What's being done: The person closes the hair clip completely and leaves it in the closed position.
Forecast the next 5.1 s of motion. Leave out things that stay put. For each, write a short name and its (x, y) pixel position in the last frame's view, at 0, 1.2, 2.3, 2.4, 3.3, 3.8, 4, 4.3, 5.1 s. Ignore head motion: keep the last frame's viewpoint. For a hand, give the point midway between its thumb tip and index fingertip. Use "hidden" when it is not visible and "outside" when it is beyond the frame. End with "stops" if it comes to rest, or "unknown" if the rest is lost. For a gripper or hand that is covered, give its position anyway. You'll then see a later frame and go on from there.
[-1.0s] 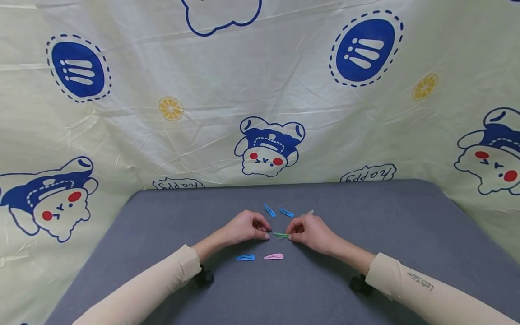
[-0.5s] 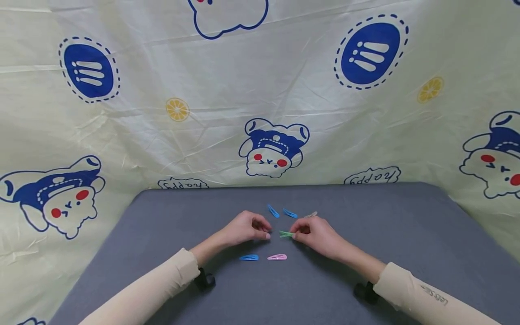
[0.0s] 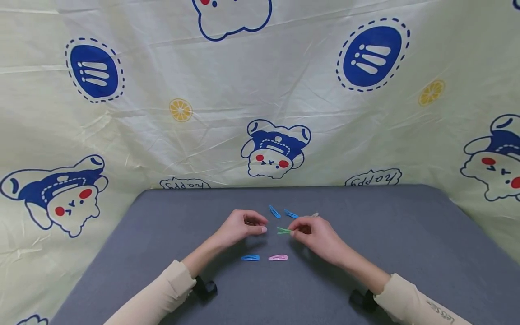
green hair clip: (285, 231) (293, 240) (291, 256) (291, 255) (288, 261) (287, 263) (287, 262) (288, 261) (291, 258)
left hand: (276, 224) (278, 239) (292, 255) (293, 255) (292, 260) (291, 261) (291, 262) (293, 263) (296, 260)
right hand: (298, 232) (307, 241) (307, 251) (306, 252) (300, 258) (299, 260) (300, 260) (300, 260) (303, 255)

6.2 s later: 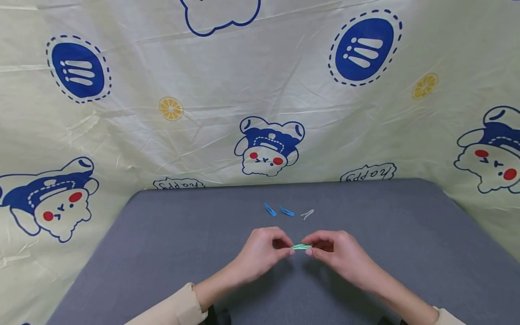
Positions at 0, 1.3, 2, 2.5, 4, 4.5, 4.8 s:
left hand: (303, 248) (304, 253) (305, 253) (305, 253) (307, 219) stops
right hand: (311, 247) (313, 250) (315, 251) (314, 251) (322, 214) (320, 210) (318, 212)

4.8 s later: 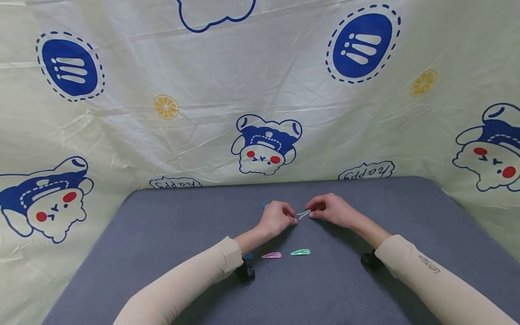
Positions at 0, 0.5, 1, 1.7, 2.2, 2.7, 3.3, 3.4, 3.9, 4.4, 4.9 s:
white hair clip: (305, 214) (305, 216) (304, 217) (294, 218) (289, 222) (283, 235) (282, 254) (280, 256) (274, 264) stops
left hand: (304, 218) (304, 219) (300, 220) (288, 218) (279, 222) (275, 235) (273, 253) (274, 256) (279, 262) stops
right hand: (315, 211) (316, 213) (315, 215) (308, 217) (303, 221) (297, 234) (296, 251) (295, 254) (290, 262) stops

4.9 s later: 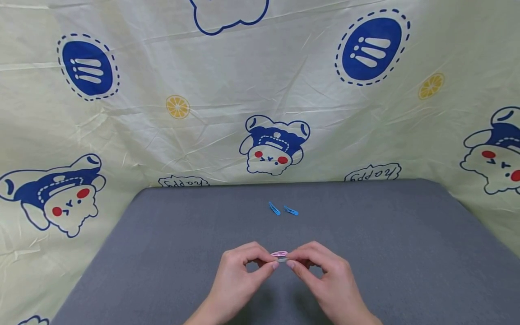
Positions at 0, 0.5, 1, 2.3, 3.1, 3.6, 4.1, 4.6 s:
white hair clip: (282, 260) (281, 262) (281, 268) (266, 259) (250, 263) (249, 268) stops
left hand: (289, 261) (287, 263) (286, 268) (268, 260) (252, 263) (250, 268) stops
right hand: (297, 259) (295, 259) (295, 266) (277, 259) (262, 265) stops

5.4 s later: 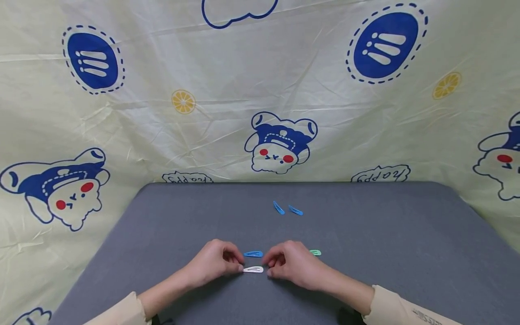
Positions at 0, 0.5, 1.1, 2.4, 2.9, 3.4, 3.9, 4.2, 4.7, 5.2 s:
left hand: (254, 264) (256, 244) (268, 221) (295, 211) (294, 212) (293, 214) (292, 215) (290, 214) (289, 210) (287, 210)
right hand: (275, 267) (282, 250) (299, 224) (311, 210) (308, 212) (308, 213) (308, 213) (310, 212) (309, 210) (309, 208)

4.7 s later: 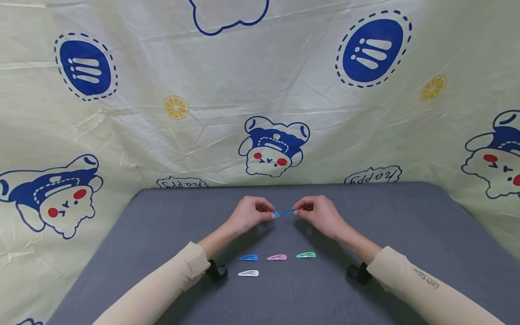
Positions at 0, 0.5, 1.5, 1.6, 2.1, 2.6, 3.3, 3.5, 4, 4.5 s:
blue hair clip: (289, 212) (289, 211) (291, 226) (292, 228) (292, 243) (293, 258) (283, 264) stops
left hand: (283, 213) (281, 212) (281, 225) (281, 227) (279, 247) (281, 259) (288, 264) (290, 264) (288, 264) (285, 265)
right hand: (303, 211) (302, 210) (307, 225) (308, 227) (309, 241) (309, 256) (302, 262) (300, 263) (298, 262) (295, 262)

